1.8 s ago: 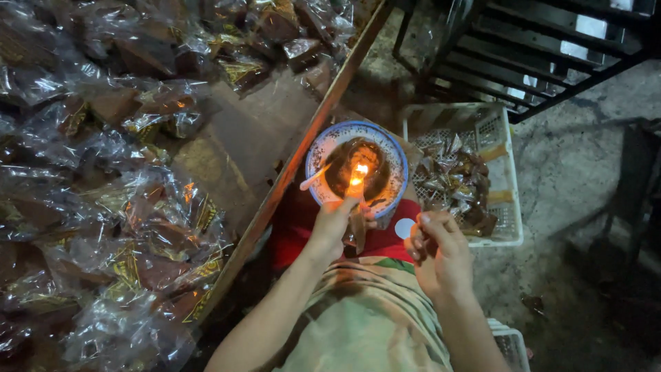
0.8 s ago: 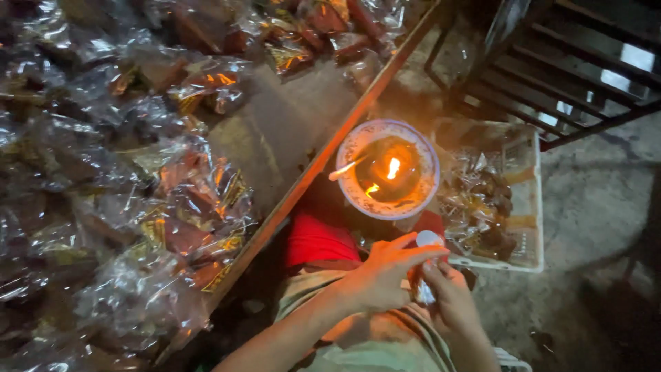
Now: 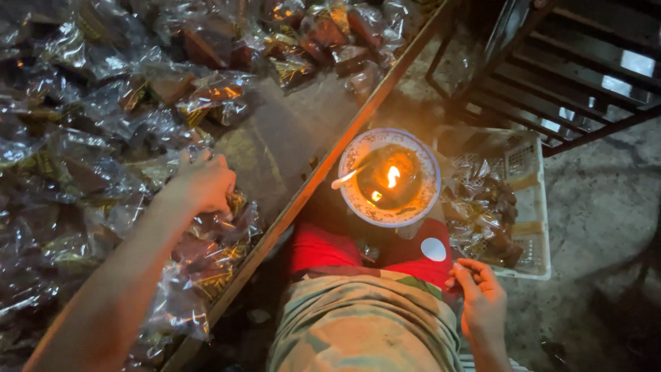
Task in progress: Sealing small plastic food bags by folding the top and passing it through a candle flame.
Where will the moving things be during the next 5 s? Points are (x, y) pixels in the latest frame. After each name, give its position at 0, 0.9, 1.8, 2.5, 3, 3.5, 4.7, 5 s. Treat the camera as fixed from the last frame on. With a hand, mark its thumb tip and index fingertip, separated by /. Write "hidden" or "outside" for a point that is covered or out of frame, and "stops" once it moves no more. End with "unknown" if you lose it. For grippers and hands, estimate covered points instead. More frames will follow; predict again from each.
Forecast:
clear bag of brown food: (207, 191) (403, 252) (389, 254) (389, 243) (406, 245) (401, 238) (388, 213) (387, 214)
left hand: (231, 214)/(227, 194) (402, 246)/(397, 244) (398, 246)/(397, 230) (388, 249)/(379, 227) (396, 252)/(394, 248) (391, 237)/(377, 233) (397, 199)/(396, 210) (392, 207)/(384, 217)
right hand: (458, 266)/(459, 261) (417, 240)/(426, 227) (414, 252)/(416, 257) (444, 241)/(433, 238) (441, 239)/(458, 227) (414, 245)/(427, 232) (460, 240)/(463, 250) (432, 235)/(438, 242)

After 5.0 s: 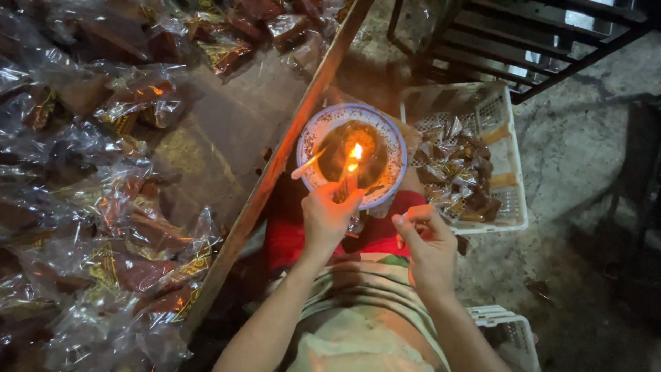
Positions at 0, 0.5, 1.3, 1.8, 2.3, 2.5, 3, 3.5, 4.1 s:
clear bag of brown food: (351, 202) (369, 234) (465, 211) hidden hidden hidden hidden hidden hidden
clear bag of brown food: hidden hidden hidden (136, 217) (308, 233) (343, 239) (360, 235) (355, 243) (347, 245)
left hand: (355, 194)/(348, 205) (377, 250)/(376, 217) (272, 207)/(274, 184) (172, 222)/(157, 225) (289, 217)/(280, 202) (346, 242)/(339, 218) (357, 236)/(356, 203) (349, 231)/(337, 232) (355, 226)/(353, 228)
right hand: (398, 218)/(405, 224) (374, 217)/(384, 235) (442, 214)/(470, 207) (424, 223)/(428, 219) (324, 279)/(338, 226) (358, 233)/(361, 244) (384, 242)/(383, 259) (368, 257)/(364, 227) (366, 258)/(363, 240)

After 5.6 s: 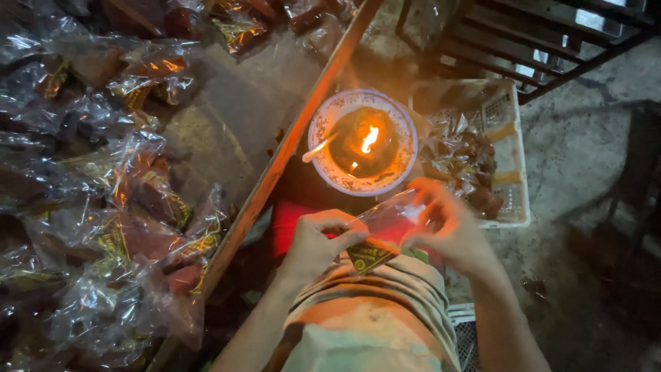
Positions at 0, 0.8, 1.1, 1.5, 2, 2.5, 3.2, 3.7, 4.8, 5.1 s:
clear bag of brown food: (378, 238) (376, 220) (373, 219) (379, 220) (361, 179) (367, 182) (399, 242) hidden hidden hidden
clear bag of brown food: (153, 74) (153, 74) (153, 74) (153, 74) (153, 74) (153, 74) (153, 74) (158, 64) (385, 229) (379, 222)
left hand: (369, 233)/(363, 233) (357, 217)/(353, 217) (354, 198)/(346, 202) (380, 223)/(373, 208) (369, 168)/(370, 185) (373, 171)/(372, 194) (388, 256)/(415, 203) (176, 83)/(172, 49) (383, 241)/(377, 229) (362, 216)/(370, 214)
right hand: (402, 226)/(417, 190) (399, 218)/(405, 218) (407, 214)/(419, 219) (406, 216)/(423, 214) (439, 214)/(440, 212) (414, 204)/(414, 202) (403, 222)/(389, 215) (482, 224)/(492, 224) (387, 210)/(388, 220) (398, 232)/(400, 218)

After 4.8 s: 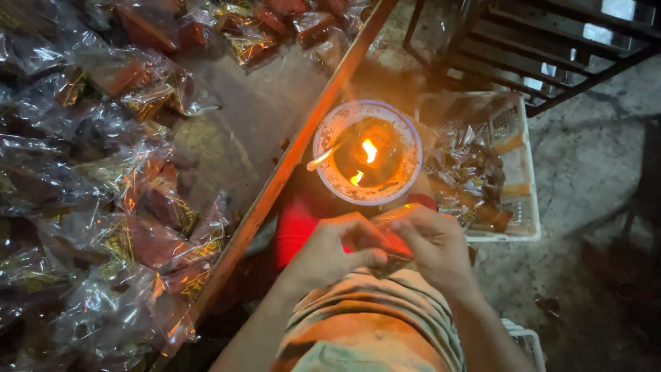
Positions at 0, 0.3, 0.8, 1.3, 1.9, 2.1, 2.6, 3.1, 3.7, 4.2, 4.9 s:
clear bag of brown food: (386, 238) (380, 230) (388, 216) (376, 217) (372, 192) (371, 191) (389, 228) (416, 255) hidden hidden hidden
clear bag of brown food: hidden hidden hidden hidden hidden hidden hidden hidden (143, 171) (70, 137) (370, 247)
left hand: (384, 250)/(378, 238) (364, 225)/(372, 223) (372, 226)/(367, 206) (362, 209)/(360, 203) (376, 178)/(376, 203) (378, 175)/(373, 203) (401, 248)/(396, 227) (379, 263)/(380, 191) (169, 225)/(177, 195) (92, 177)/(60, 130) (372, 256)/(365, 230)
right hand: (389, 219)/(390, 229) (401, 241)/(402, 228) (417, 217)/(415, 219) (401, 218)/(411, 228) (447, 211)/(454, 219) (436, 219)/(440, 225) (401, 221)/(405, 235) (416, 237)/(416, 240) (434, 236)/(434, 233) (438, 243)/(437, 242) (408, 232)/(402, 238)

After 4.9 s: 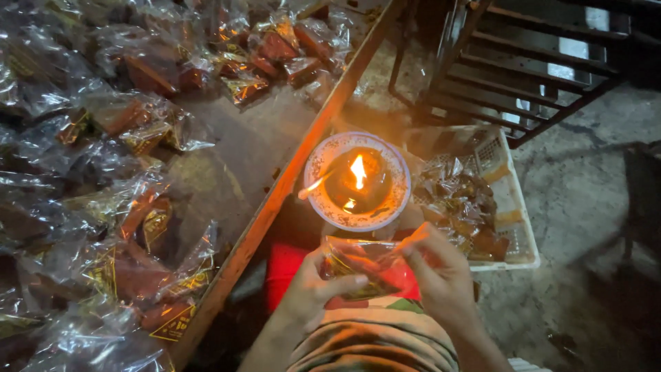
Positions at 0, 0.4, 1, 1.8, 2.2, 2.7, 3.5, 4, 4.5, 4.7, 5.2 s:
clear bag of brown food: (362, 269) (364, 272) (372, 254) (372, 247) (359, 213) (370, 245) (468, 215) hidden hidden hidden hidden
left hand: (364, 278)/(355, 252) (362, 269)/(361, 263) (353, 248)/(352, 250) (380, 256)/(371, 233) (362, 210)/(352, 239) (380, 231)/(369, 251) (340, 247)/(327, 196) outside (62, 192)/(33, 172) (127, 169)/(110, 137) (192, 128)/(192, 116)
right hand: (399, 251)/(393, 258) (392, 270)/(393, 248) (410, 241)/(420, 225) (385, 246)/(398, 254) (448, 236)/(453, 244) (393, 237)/(390, 233) (484, 232)/(459, 228) (499, 262)/(485, 263) (472, 258)/(462, 256) (472, 258)/(462, 257) (483, 273)/(473, 270)

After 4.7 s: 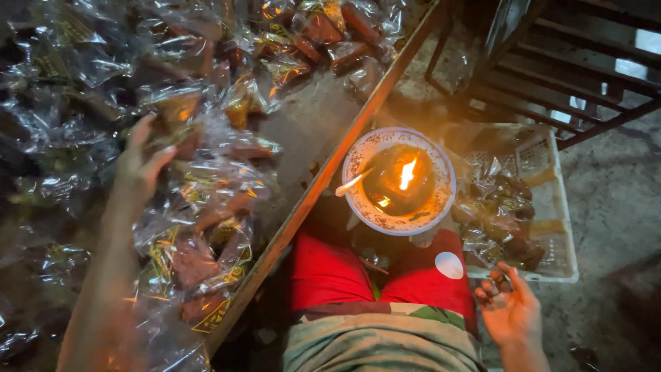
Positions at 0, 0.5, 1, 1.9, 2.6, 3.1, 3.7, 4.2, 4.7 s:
clear bag of brown food: hidden hidden (263, 89) (252, 192) (410, 289) (420, 275) (419, 274) (402, 226) (425, 251)
left hand: (169, 151)/(153, 117) (236, 114)/(235, 100) (295, 86)/(284, 67) (236, 170)/(225, 146) (398, 283)/(399, 281) (401, 279)/(408, 267) (438, 286)/(428, 256) (412, 208)/(415, 232) (443, 262)/(435, 263)
right hand: (514, 271)/(502, 267) (523, 286)/(512, 282) (519, 290)/(508, 285) (392, 290)/(391, 274) (431, 290)/(445, 278) (427, 283)/(437, 264) (434, 278)/(458, 284) (477, 268)/(488, 274) (425, 241)/(428, 247)

